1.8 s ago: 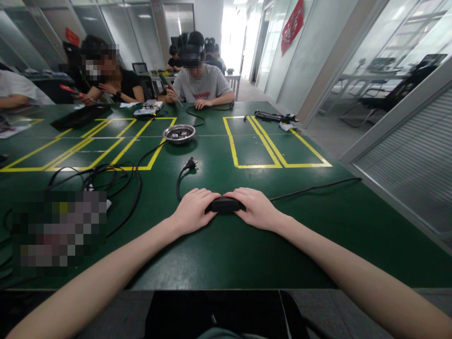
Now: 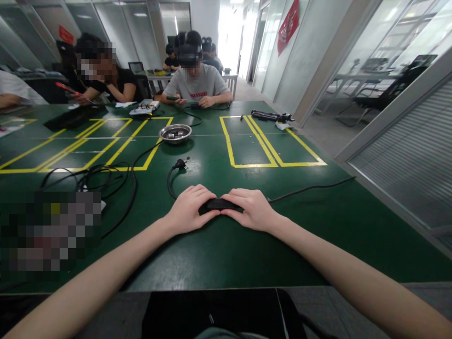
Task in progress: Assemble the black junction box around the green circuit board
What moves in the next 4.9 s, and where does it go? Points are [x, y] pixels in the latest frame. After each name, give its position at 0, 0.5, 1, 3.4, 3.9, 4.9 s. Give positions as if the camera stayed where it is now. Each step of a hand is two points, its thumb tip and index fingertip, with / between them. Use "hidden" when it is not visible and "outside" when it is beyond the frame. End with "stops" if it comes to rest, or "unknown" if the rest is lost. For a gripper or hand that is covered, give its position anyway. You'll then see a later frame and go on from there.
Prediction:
green circuit board with black power cord: [218, 205] [216, 204] [230, 189] hidden [311, 162] [313, 161]
black junction box lid: [218, 202] [216, 201] [230, 186] hidden [314, 160] hidden
black junction box base: [218, 209] [218, 208] [229, 192] hidden [305, 164] [304, 166]
left hand: [220, 211]/[216, 203] [219, 209]/[213, 204] [210, 200]/[213, 181] [211, 207]/[216, 205] [211, 207]/[216, 206] [211, 208]/[214, 208]
right hand: [221, 210]/[220, 202] [225, 202]/[216, 199] [231, 192]/[224, 177] unknown

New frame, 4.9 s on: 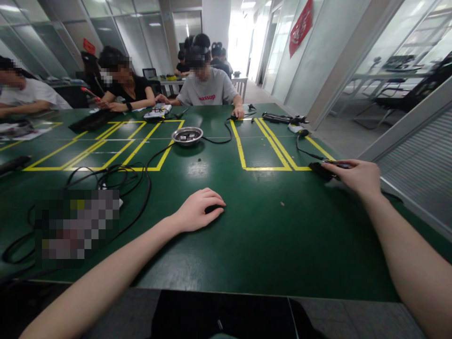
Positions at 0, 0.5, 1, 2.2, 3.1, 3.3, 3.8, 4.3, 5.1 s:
green circuit board with black power cord: [331, 165] hidden hidden [231, 214] [230, 210] [229, 208] [229, 207] [228, 204] [228, 202]
black junction box base: [320, 170] hidden hidden [232, 233] [232, 228] [233, 230] [230, 224] [230, 221] [233, 219]
left hand: [222, 210]/[225, 210] [222, 210]/[226, 210] [224, 210]/[227, 210] [229, 230]/[233, 204] [219, 210]/[221, 209] [219, 208]/[221, 206] [220, 206]/[221, 205] [219, 204]/[220, 202] [219, 202]/[220, 200]

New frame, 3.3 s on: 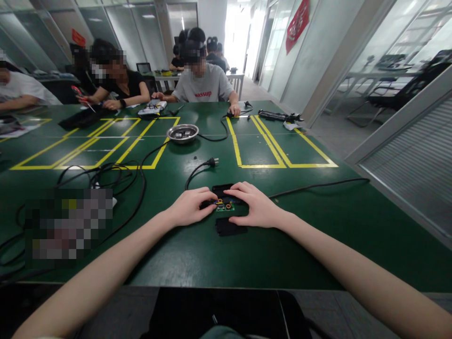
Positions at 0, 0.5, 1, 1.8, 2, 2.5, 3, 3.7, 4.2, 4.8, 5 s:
green circuit board with black power cord: [225, 205] [225, 205] [224, 202] [224, 200] [225, 200] [227, 217] [225, 210] [225, 208] [226, 208] [225, 204] [225, 203]
black junction box base: [227, 227] [225, 222] [225, 218] [228, 216] [228, 216] [228, 216] [228, 213] [227, 213] [227, 212] [227, 208] [227, 207]
left hand: [215, 206]/[217, 204] [216, 204]/[217, 202] [215, 201]/[216, 200] [215, 200]/[216, 198] [214, 199]/[215, 198] [216, 223]/[218, 216] [216, 218]/[219, 203] [215, 215]/[210, 210] [215, 216]/[208, 214] [217, 210]/[210, 207] [218, 207]/[212, 201]
right hand: [230, 220]/[222, 196] [226, 215]/[224, 195] [225, 214]/[222, 194] [228, 207]/[226, 190] [239, 200]/[236, 200] [245, 213]/[240, 216] [242, 208]/[237, 209] [242, 208]/[240, 210] [241, 212]/[243, 213] [239, 206]/[241, 208] [239, 205]/[234, 202]

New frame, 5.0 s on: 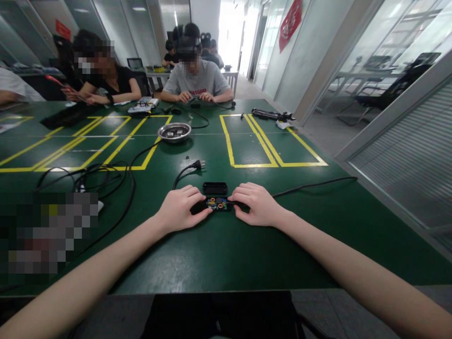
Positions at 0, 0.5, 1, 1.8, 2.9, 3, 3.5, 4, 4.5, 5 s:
black junction box lid: [215, 187] [215, 189] [216, 193] [217, 193] [217, 200] [218, 200] [217, 201] [218, 199] [219, 203] [220, 206]
left hand: [210, 209]/[204, 202] [210, 213]/[209, 196] [209, 212]/[210, 191] [208, 213]/[212, 187] [208, 213]/[211, 202] [208, 213]/[211, 203] [210, 215]/[214, 199] [210, 214]/[214, 198] [209, 214]/[211, 203] [214, 215]/[215, 204]
right hand: [232, 205]/[227, 203] [225, 205]/[219, 197] [230, 202]/[221, 197] [232, 202]/[224, 202] [231, 207]/[236, 211] [231, 208]/[236, 209] [231, 205]/[226, 201] [230, 204]/[225, 200] [230, 214]/[221, 204] [228, 211]/[215, 204]

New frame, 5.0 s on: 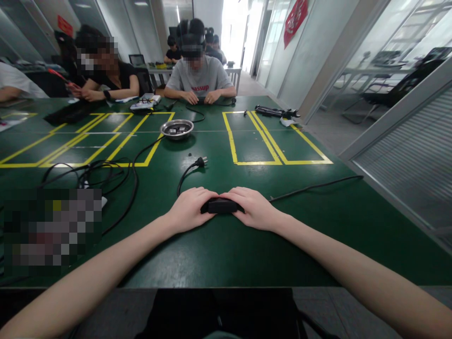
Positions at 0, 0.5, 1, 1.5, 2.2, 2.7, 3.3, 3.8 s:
green circuit board with black power cord: [222, 206] [222, 208] [224, 210] [221, 207] [220, 206] [219, 205] [313, 145] [315, 148]
black junction box lid: [222, 203] [222, 206] [224, 208] [221, 204] [220, 203] [219, 202] [313, 143] [315, 146]
black junction box base: [222, 211] [222, 212] [224, 214] [222, 211] [220, 211] [221, 208] [312, 150] [314, 152]
left hand: [216, 212]/[218, 201] [221, 216]/[217, 208] [222, 220]/[218, 206] [222, 212]/[217, 206] [221, 213]/[217, 204] [220, 208]/[220, 193] [215, 205]/[221, 193] [216, 207]/[222, 198]
right hand: [231, 208]/[218, 201] [221, 217]/[222, 206] [223, 218]/[220, 205] [226, 213]/[218, 199] [224, 212]/[222, 202] [228, 209]/[217, 195] [304, 149]/[310, 142] [307, 151]/[313, 142]

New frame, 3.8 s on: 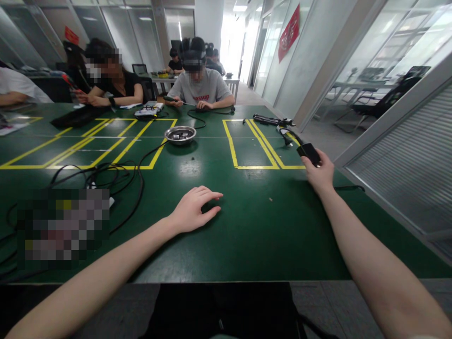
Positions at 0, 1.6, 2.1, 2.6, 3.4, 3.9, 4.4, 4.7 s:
green circuit board with black power cord: [309, 154] [304, 166] [315, 164] [289, 168] [229, 214] [225, 210] [226, 205] [223, 204]
black junction box lid: [309, 153] [310, 163] [302, 166] [294, 168] [220, 207] [221, 202] [220, 191] [219, 190]
black junction box base: [309, 158] [298, 168] [299, 167] [279, 169] [224, 228] [226, 227] stops
left hand: [218, 208]/[224, 199] [219, 212]/[225, 203] [220, 212]/[225, 206] [220, 212]/[225, 206] [210, 201]/[221, 190] [214, 213]/[226, 203] [219, 220]/[224, 192] [220, 218]/[222, 190]
right hand: [302, 158]/[307, 149] [308, 163]/[315, 161] [303, 165]/[305, 162] [278, 171]/[283, 169] [233, 219]/[224, 211] [232, 212]/[227, 209] [230, 208]/[227, 202] [226, 208]/[224, 200]

